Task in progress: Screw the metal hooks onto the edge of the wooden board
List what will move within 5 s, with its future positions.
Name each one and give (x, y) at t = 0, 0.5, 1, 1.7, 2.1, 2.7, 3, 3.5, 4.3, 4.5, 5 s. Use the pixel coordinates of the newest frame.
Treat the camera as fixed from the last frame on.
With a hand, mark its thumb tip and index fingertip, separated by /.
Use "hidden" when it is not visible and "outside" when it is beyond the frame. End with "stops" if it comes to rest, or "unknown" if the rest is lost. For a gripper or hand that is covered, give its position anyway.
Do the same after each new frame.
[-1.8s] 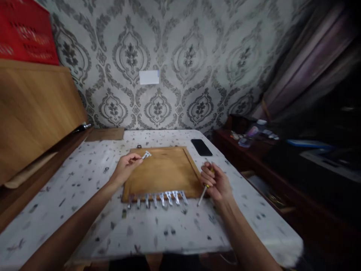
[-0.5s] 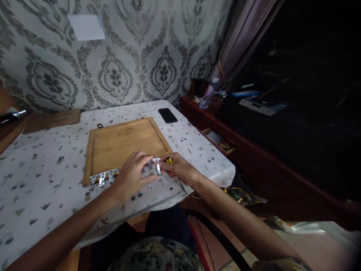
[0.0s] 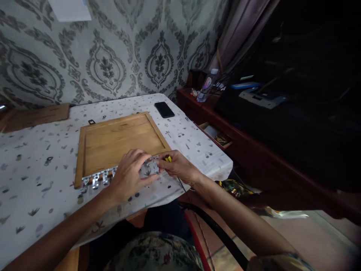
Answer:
yellow and black screwdriver: (170, 161) (172, 161) (166, 157) (164, 158) (163, 158) (167, 160) (167, 160) (175, 163) (152, 145) (151, 144) (145, 145)
left hand: (156, 171)/(153, 159) (154, 166)/(149, 151) (140, 155)/(147, 155) (140, 156)/(148, 157) (135, 160)/(151, 161) stops
right hand: (149, 161)/(157, 165) (151, 160)/(159, 167) (148, 159)/(157, 162) (147, 160)/(155, 163) (148, 160)/(154, 164) (153, 163)/(157, 165) (152, 162)/(158, 165) (163, 133)/(168, 148) (167, 105)/(166, 133) (163, 106)/(165, 133) (150, 109)/(158, 136)

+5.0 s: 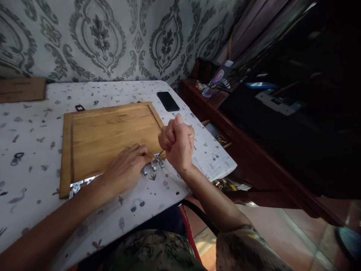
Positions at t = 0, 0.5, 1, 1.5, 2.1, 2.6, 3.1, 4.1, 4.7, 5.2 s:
yellow and black screwdriver: (162, 151) (161, 155) (159, 156) (158, 157) (162, 158) (165, 156) (168, 155) stops
left hand: (138, 162)/(154, 162) (140, 161)/(152, 161) (41, 133)/(53, 128) (43, 124)/(36, 117) (45, 130)/(43, 131) unknown
right hand: (180, 103)/(176, 139) (167, 105)/(170, 138) (164, 107)/(170, 138) (162, 113)/(171, 142) (169, 113)/(173, 143) (183, 107)/(177, 141) (185, 107)/(177, 140) (183, 111)/(177, 141) (186, 111)/(178, 142) (189, 112)/(181, 142)

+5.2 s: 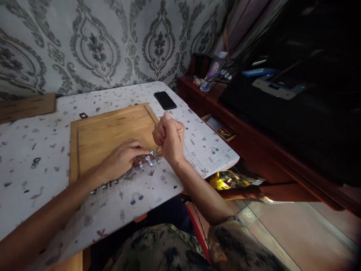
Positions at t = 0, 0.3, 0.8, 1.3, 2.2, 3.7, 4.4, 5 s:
yellow and black screwdriver: (157, 148) (156, 148) (156, 148) (159, 143) (154, 145) (155, 135) stops
left hand: (138, 151)/(151, 154) (140, 155)/(152, 156) (142, 155)/(151, 159) (137, 157)/(150, 159) (139, 157)/(149, 159) (143, 156)/(150, 159) stops
right hand: (165, 107)/(169, 137) (165, 108)/(168, 137) (162, 108)/(166, 137) (182, 96)/(178, 132) (166, 98)/(168, 130) (149, 126)/(159, 125) (148, 131)/(159, 126) (144, 137)/(155, 130)

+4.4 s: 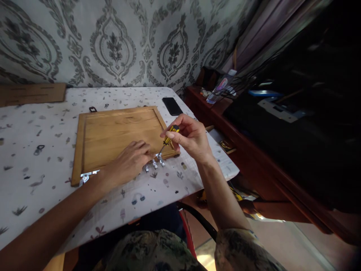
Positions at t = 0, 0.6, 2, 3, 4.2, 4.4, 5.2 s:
right hand: (165, 134)/(172, 130) (160, 138)/(168, 133) (157, 140)/(167, 136) (159, 143)/(162, 140) (162, 141)/(160, 134) (161, 138)/(159, 136) (162, 137)/(167, 130)

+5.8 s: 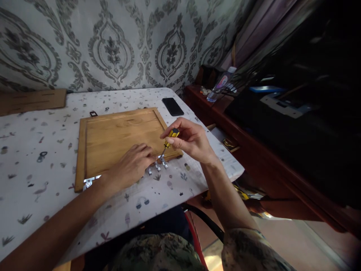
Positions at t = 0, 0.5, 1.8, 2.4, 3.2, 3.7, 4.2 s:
yellow and black screwdriver: (170, 140) (170, 139) (178, 142) (179, 141) (174, 141) (174, 142) (178, 143)
left hand: (151, 160)/(157, 163) (149, 160)/(156, 163) (148, 161)/(156, 163) (147, 161)/(156, 163) (150, 162)/(157, 162) (148, 161)/(157, 163) (86, 128)/(100, 126)
right hand: (164, 141)/(169, 136) (161, 145)/(169, 140) (170, 140)/(175, 143) (177, 135)/(178, 139) (167, 138)/(171, 140) (168, 138)/(174, 142) (170, 138)/(173, 143)

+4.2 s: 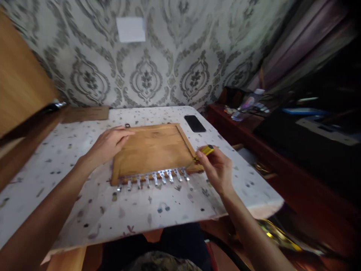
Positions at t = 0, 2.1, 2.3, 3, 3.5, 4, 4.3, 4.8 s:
left hand: (125, 135)/(133, 135) (131, 139)/(134, 138) (162, 154)/(163, 157) (181, 169)/(182, 172) stops

